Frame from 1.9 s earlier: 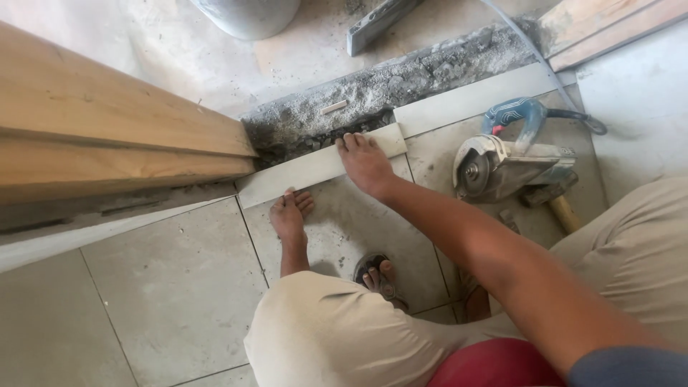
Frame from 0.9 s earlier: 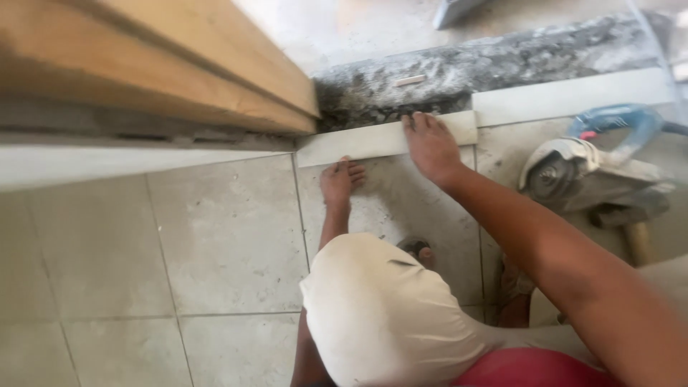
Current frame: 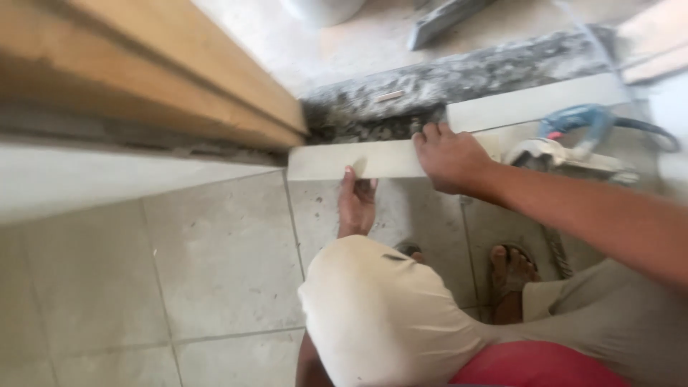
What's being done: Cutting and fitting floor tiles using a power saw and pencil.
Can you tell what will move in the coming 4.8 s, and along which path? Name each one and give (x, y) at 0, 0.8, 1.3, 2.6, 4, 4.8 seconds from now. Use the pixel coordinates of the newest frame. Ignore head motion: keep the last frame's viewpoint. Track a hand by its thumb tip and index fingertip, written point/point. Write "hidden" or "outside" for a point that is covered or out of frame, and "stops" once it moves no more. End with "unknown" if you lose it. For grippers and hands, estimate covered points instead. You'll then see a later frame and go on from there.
narrow beige tile strip: (392, 158) (353, 112) (366, 139) (484, 139) stops
blue and silver handheld power saw: (570, 154) (556, 173) (568, 198) outside (651, 79) (601, 90)
left hand: (345, 170)/(354, 166) (368, 134)/(359, 174) (371, 149)/(366, 149) (470, 122)/(467, 122) (471, 124)/(462, 118) (473, 129)/(475, 120)
right hand: (441, 159)/(432, 132) (556, 130)/(569, 125) (537, 145)/(539, 168) outside outside/(682, 41) (642, 58)/(641, 62)

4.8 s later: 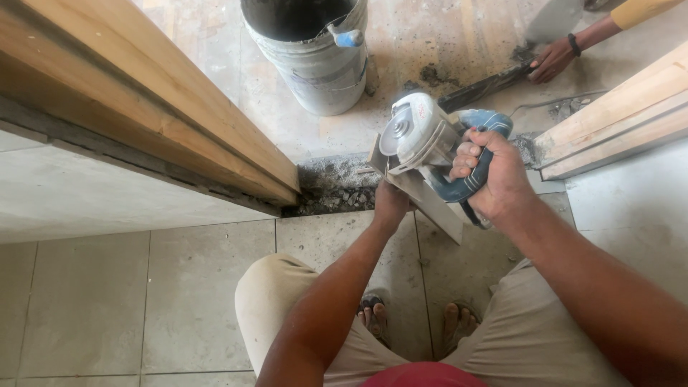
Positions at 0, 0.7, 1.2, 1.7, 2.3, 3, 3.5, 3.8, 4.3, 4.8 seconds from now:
narrow beige tile strip: (417, 193) (418, 195) (418, 195) (418, 194) (419, 193) (422, 200) stops
blue and silver handheld power saw: (441, 145) (442, 146) (443, 147) (445, 148) (444, 148) (438, 154) (438, 160) (434, 162) (431, 164) (438, 157)
left hand: (407, 182)/(409, 177) (411, 183)/(413, 181) (411, 185)/(413, 178) (412, 186)/(415, 180) (415, 186)/(418, 182) (418, 189)/(418, 183) (421, 194)/(418, 183) (416, 187)/(416, 176) (416, 183)/(413, 169) (422, 194)/(416, 182)
right hand: (473, 136)/(476, 138) (476, 135)/(477, 138) (477, 134)/(478, 137) (480, 136)/(479, 139) (481, 137)/(480, 139) (474, 141)/(476, 147) (473, 151)/(474, 154) (469, 155)/(471, 156) (467, 155)/(470, 158) (475, 147)/(477, 149)

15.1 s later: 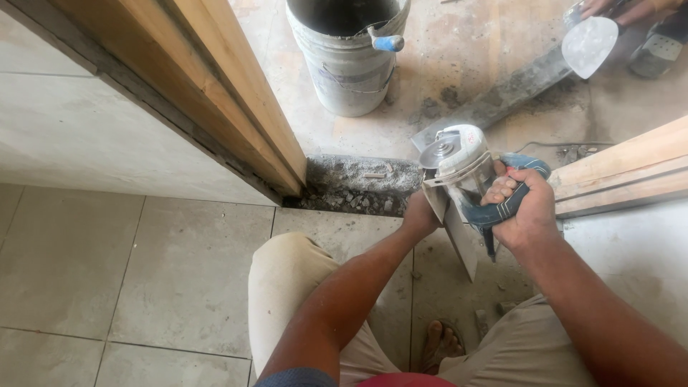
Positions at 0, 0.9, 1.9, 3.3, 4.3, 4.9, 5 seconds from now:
narrow beige tile strip: (451, 224) (452, 223) (377, 147) (367, 102) (344, 101) (298, 83) (293, 82)
blue and silver handheld power saw: (476, 174) (478, 173) (482, 208) (490, 229) (493, 236) (476, 213) (476, 213)
left hand: (446, 207)/(443, 203) (449, 206)/(446, 200) (388, 160)/(380, 163) (377, 122)/(366, 141) (357, 112)/(345, 131) (316, 97)/(312, 62) (313, 90)/(308, 54)
right hand: (511, 173)/(503, 166) (513, 170)/(506, 166) (522, 159)/(502, 181) (516, 197)/(513, 203) (524, 191)/(525, 205) (407, 148)/(407, 111) (379, 164)/(381, 124)

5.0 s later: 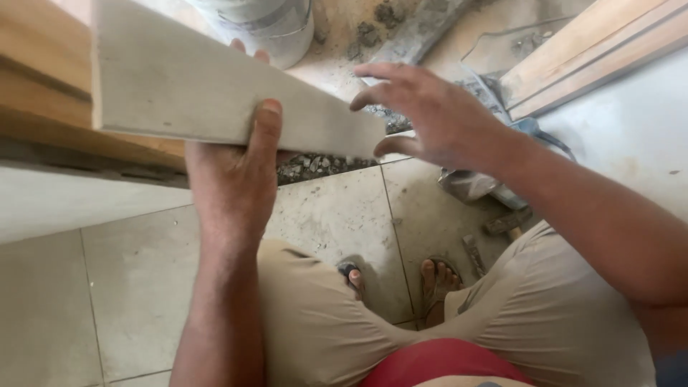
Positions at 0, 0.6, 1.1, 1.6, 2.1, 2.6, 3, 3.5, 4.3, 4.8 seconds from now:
narrow beige tile strip: (237, 97) (321, 139) (364, 170) (340, 179) (332, 179) (335, 181) (345, 176) (359, 163) stops
left hand: (268, 100)/(242, 49) (296, 139)/(282, 114) (325, 186)/(330, 187) (300, 198)/(307, 199) (294, 196)/(302, 200) (300, 194)/(305, 205) (313, 199)/(313, 177) (319, 186)/(332, 161) (334, 184)/(330, 157) (336, 183)/(331, 156)
right hand: (374, 155)/(362, 104) (370, 164)/(352, 129) (383, 175)/(361, 162) (359, 180)/(337, 173) (347, 177)/(336, 172) (355, 184)/(334, 174) (363, 185)/(343, 168) (378, 168)/(355, 159) stops

